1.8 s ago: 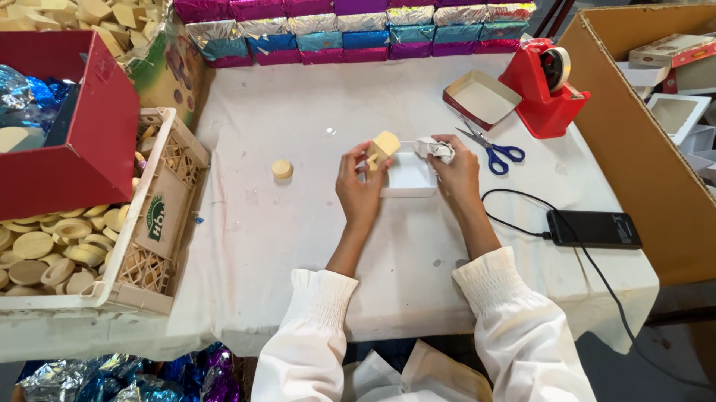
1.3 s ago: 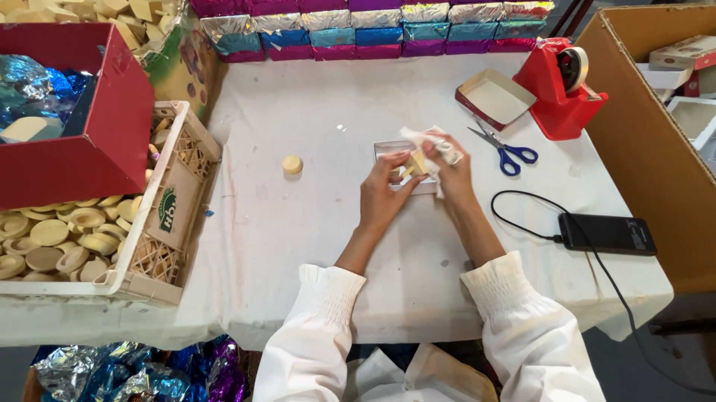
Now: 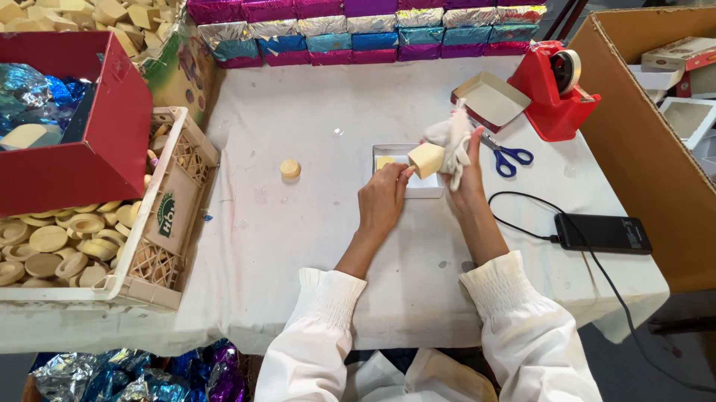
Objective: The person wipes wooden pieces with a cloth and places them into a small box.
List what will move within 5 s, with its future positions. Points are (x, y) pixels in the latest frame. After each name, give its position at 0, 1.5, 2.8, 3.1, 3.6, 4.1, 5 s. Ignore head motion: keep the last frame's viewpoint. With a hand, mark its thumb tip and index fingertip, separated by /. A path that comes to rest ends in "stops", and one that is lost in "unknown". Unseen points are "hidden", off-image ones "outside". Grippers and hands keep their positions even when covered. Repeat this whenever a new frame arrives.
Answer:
white cloth: (453, 140) (454, 151) (438, 144) (438, 154) (439, 138) (446, 149) (445, 148)
wooden spinning top with peg: (425, 160) (426, 177) (420, 166) (423, 172) (420, 152) (431, 165) (426, 169)
left hand: (410, 172)/(406, 172) (403, 166)/(404, 181) (401, 165)/(404, 177) (410, 169)/(409, 183) (400, 168)/(401, 169) (424, 183)/(417, 183) (420, 179)/(415, 184)
right hand: (465, 130)/(446, 123) (460, 131)/(447, 138) (451, 140)/(435, 141) (432, 144)/(428, 147) (464, 136)/(436, 128) (452, 133)/(439, 139) (438, 139)/(432, 139)

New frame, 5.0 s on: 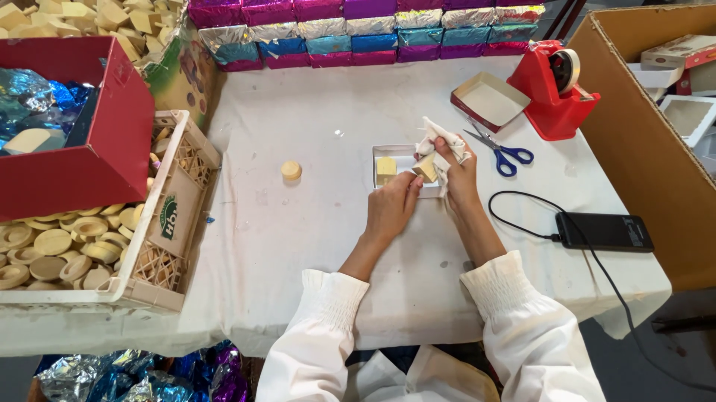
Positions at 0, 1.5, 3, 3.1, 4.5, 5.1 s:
white cloth: (444, 147) (434, 147) (429, 155) (443, 155) (426, 155) (456, 158)
wooden spinning top with peg: (426, 169) (421, 158) (419, 173) (428, 174) (413, 174) (427, 174)
left hand: (419, 179)/(415, 184) (424, 179)/(414, 176) (405, 166)/(397, 183) (410, 169)/(404, 185) (397, 164)/(405, 184) (403, 168)/(411, 185)
right hand: (437, 138)/(432, 139) (436, 140)/(433, 133) (428, 146)/(421, 153) (449, 139)/(438, 148) (423, 153)/(420, 152) (474, 135)/(456, 147)

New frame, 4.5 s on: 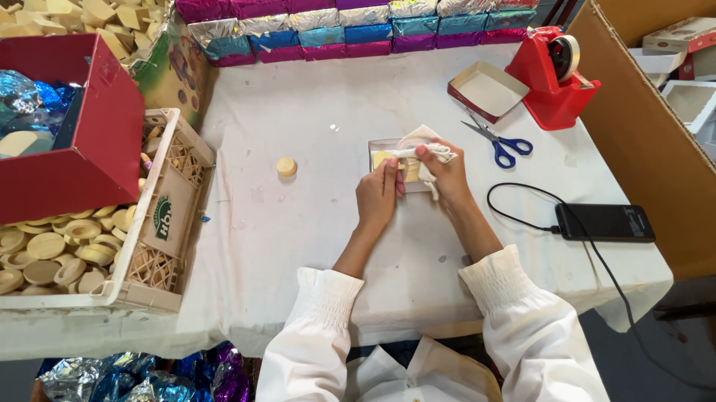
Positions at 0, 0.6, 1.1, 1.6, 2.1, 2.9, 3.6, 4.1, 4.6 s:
white cloth: (423, 148) (453, 151) (427, 144) (460, 149) (431, 145) (427, 134) (438, 143) (475, 147) (431, 147)
wooden spinning top with peg: (409, 169) (424, 168) (415, 159) (436, 172) (418, 161) (415, 149) (425, 157) (443, 173) (418, 163)
left hand: (393, 159)/(402, 178) (400, 163)/(408, 180) (404, 167)/(405, 175) (425, 182)/(417, 188) (405, 170)/(408, 186) (391, 160)/(407, 179) (418, 173)/(423, 193) (421, 178)/(422, 198) (414, 177)/(412, 179)
right hand: (420, 147)/(416, 146) (472, 127)/(454, 140) (426, 137)/(421, 135) (472, 125)/(456, 133) (428, 139)/(422, 135) (450, 129)/(425, 127) (450, 131)/(420, 144) (506, 125)/(471, 132) (436, 138)/(433, 135)

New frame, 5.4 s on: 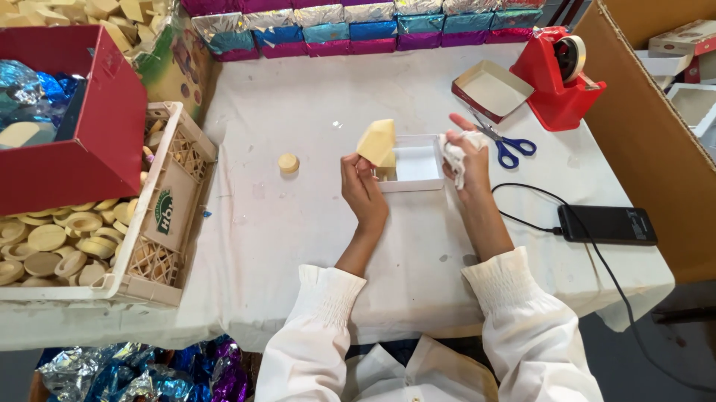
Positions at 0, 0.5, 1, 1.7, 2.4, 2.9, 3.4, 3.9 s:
white cloth: (461, 152) (452, 154) (439, 161) (488, 148) (491, 160) (466, 157) (458, 158) (459, 146)
wooden spinning top with peg: (377, 144) (422, 144) (408, 143) (403, 150) (425, 163) (431, 169) (430, 165) (425, 164)
left hand: (365, 159)/(370, 156) (402, 161)/(398, 152) (385, 152)/(390, 139) (405, 158)/(391, 139) (420, 153)/(410, 149) (423, 161)/(418, 155) (427, 168)/(421, 153) (387, 146)/(376, 126)
right hand: (455, 131)/(451, 119) (436, 134)/(430, 130) (431, 137)/(420, 130) (486, 127)/(484, 122) (498, 138)/(498, 134) (453, 144)/(454, 141) (442, 151)/(445, 148) (438, 140)/(452, 130)

